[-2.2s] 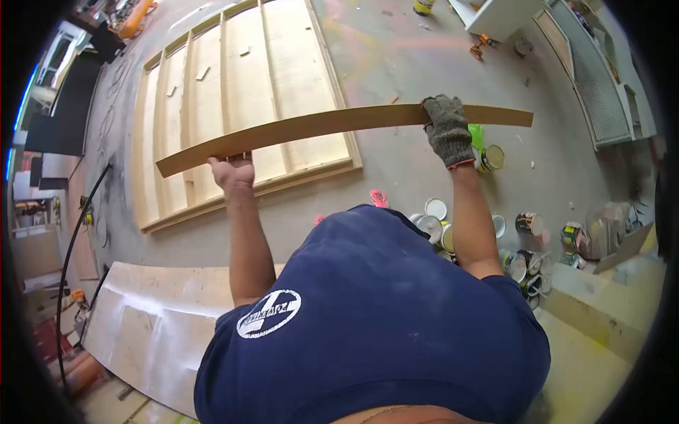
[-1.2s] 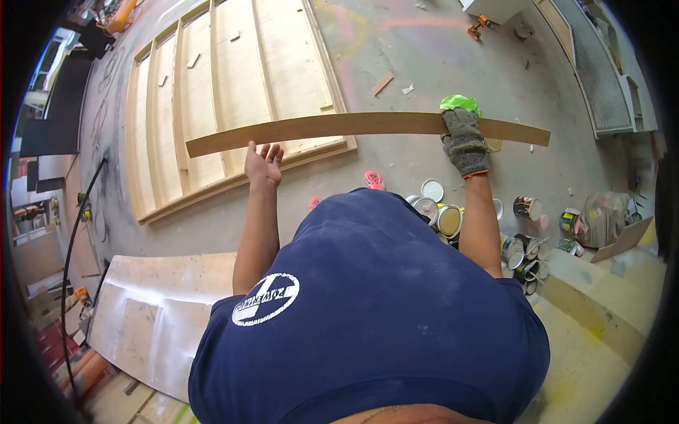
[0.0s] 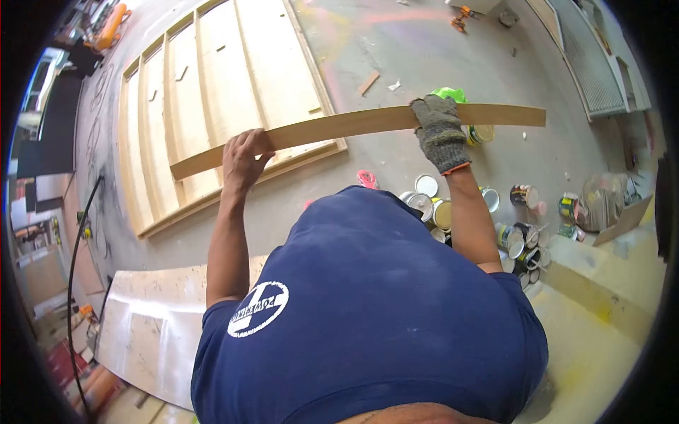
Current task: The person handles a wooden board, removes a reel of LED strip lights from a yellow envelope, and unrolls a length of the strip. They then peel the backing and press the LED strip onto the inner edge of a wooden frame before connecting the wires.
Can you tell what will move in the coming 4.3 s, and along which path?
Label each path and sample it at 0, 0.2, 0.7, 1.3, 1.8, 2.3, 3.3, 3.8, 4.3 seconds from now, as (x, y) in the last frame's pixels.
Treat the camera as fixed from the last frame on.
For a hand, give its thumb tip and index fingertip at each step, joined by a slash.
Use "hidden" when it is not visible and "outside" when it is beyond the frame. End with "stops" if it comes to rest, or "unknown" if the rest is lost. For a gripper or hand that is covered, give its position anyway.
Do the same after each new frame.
long thin wooden board: (355, 122) (342, 127) (323, 140) (316, 134) (336, 110) (331, 116) (191, 123) (205, 161) (259, 129)
left hand: (269, 153)/(262, 130) (269, 152)/(261, 128) (277, 164)/(269, 141) (251, 173)/(243, 152) (236, 167)/(227, 151) (241, 166)/(232, 147) (99, 229)/(102, 207) (108, 248)/(108, 238) (138, 216)/(140, 206)
right hand: (419, 127)/(414, 104) (417, 130)/(413, 108) (416, 132)/(409, 117) (409, 115)/(398, 90) (452, 81)/(448, 72) (453, 87)/(447, 73) (492, 58)/(492, 32) (500, 48)/(504, 28) (503, 65)/(505, 42)

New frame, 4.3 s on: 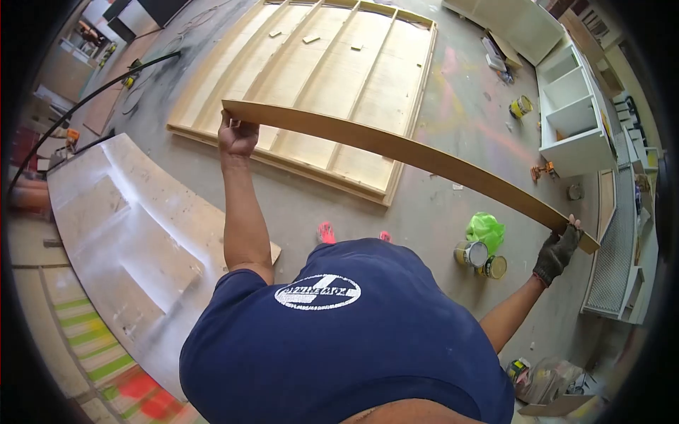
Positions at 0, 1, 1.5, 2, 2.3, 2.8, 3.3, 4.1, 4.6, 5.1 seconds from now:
long thin wooden board: (408, 152) (440, 178) (438, 175) (417, 191) (416, 191) (458, 208) (469, 212) (473, 213) (482, 206) (435, 181)
left hand: (223, 111)/(234, 105) (315, 115)/(320, 113) (278, 116)/(293, 100) (306, 132)/(306, 137) (304, 135)/(303, 138) (313, 143)/(319, 144) (321, 134)/(325, 140) (329, 141)/(329, 145) (319, 129)/(321, 106) (317, 123)/(310, 110)
right hand: (561, 230)/(574, 216) (527, 253)/(550, 281) (542, 271)/(544, 253) (524, 256)/(523, 257) (523, 255)/(522, 255) (538, 255)/(533, 258) (544, 255)/(542, 257) (547, 255)/(548, 255) (544, 256)/(549, 249) (528, 249)/(530, 244)

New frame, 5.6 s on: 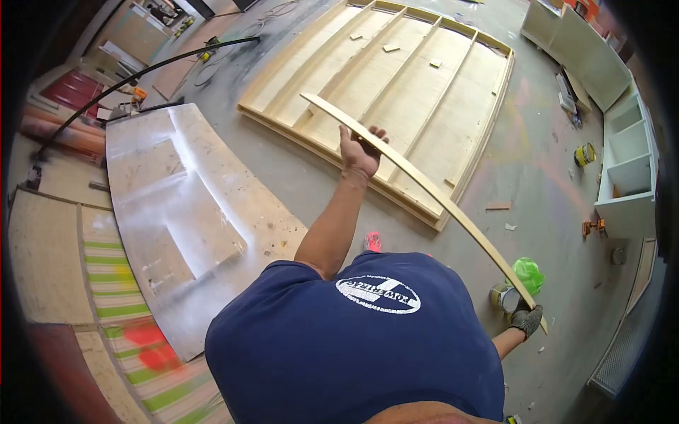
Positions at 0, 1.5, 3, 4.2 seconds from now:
long thin wooden board: (446, 202) (424, 147) (274, 242) (274, 242)
left hand: (340, 126)/(364, 125) (363, 190)/(340, 162) (387, 211)/(385, 197) (446, 211)/(442, 207)
right hand: (540, 302)/(536, 297) (396, 172)/(399, 162) (375, 205)/(382, 183) (622, 229)/(612, 211)

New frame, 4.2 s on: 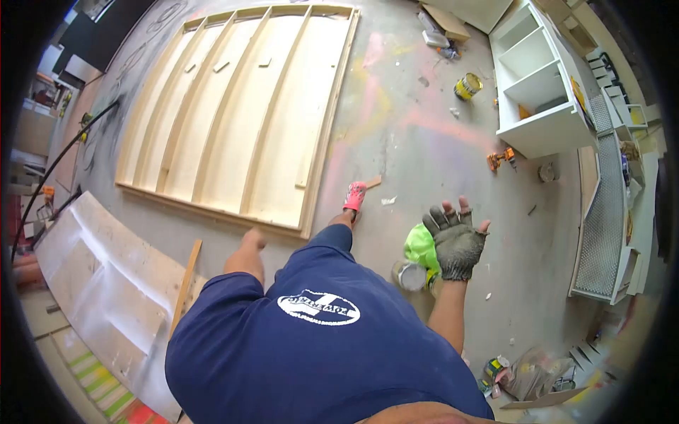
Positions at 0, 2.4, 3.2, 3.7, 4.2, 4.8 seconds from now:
left hand: (263, 247)/(261, 242) outside outside outside outside outside/(415, 1)
right hand: (487, 224)/(460, 201) outside outside outside stops

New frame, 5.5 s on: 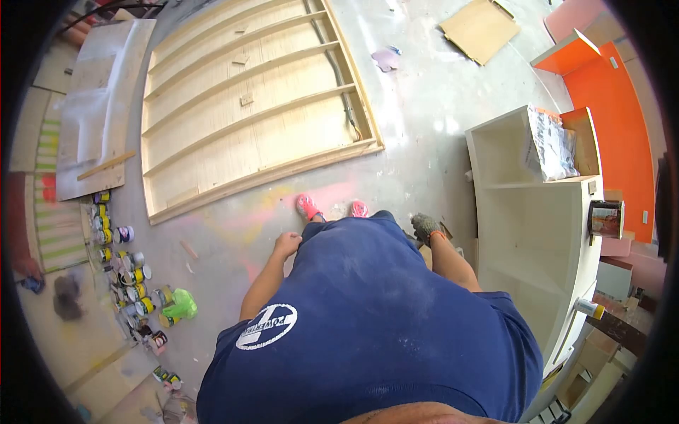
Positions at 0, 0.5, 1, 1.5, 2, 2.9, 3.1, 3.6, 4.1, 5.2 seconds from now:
left hand: (300, 238)/(298, 236) (299, 236)/(298, 235) (298, 238)/(297, 240) (298, 238)/(297, 240) (287, 248)/(286, 248) (277, 338)/(282, 336) (277, 359)/(285, 357) (270, 366)/(273, 365) outside outside
right hand: (411, 227)/(409, 221) (409, 225)/(409, 220) (404, 226)/(404, 221) (408, 223)/(409, 220) (408, 219)/(411, 212) (246, 248)/(253, 241) (223, 277)/(230, 270) (196, 350)/(195, 348) (194, 382)/(196, 382) outside

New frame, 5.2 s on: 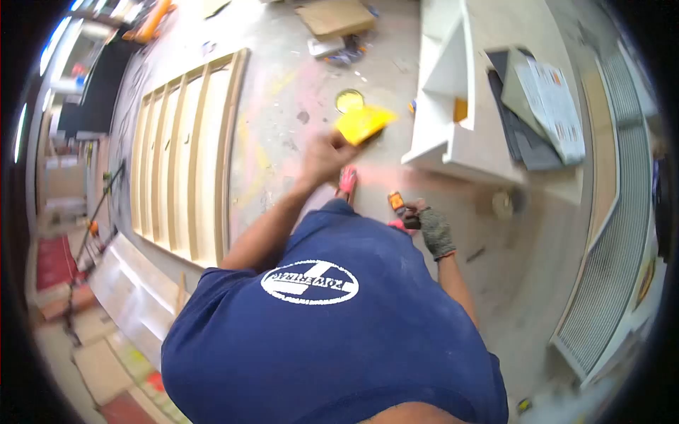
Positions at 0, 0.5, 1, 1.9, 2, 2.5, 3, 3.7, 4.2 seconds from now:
yellow envelope: (364, 124) (261, 192) (218, 158) (168, 101) (171, 101) (214, 69) (126, 127) (122, 103) outside
white LED strip reel: hidden hidden hidden hidden hidden (151, 124) (157, 84) (201, 48) (200, 50)
left hand: (359, 148)/(347, 151) (261, 209)/(256, 213) (208, 170)/(208, 168) (157, 112)/(157, 111) (164, 112)/(162, 112) (146, 132)/(148, 132) (152, 85)/(155, 81) (193, 49)/(197, 44) (193, 48)/(197, 45)
right hand: (414, 206)/(409, 210) (260, 201)/(270, 204) (214, 163)/(222, 162) (165, 73)/(175, 74) (165, 78)/(178, 81) (209, 52)/(217, 53) (135, 119)/(135, 124) (133, 105)/(135, 97) (394, 12)/(399, 14)

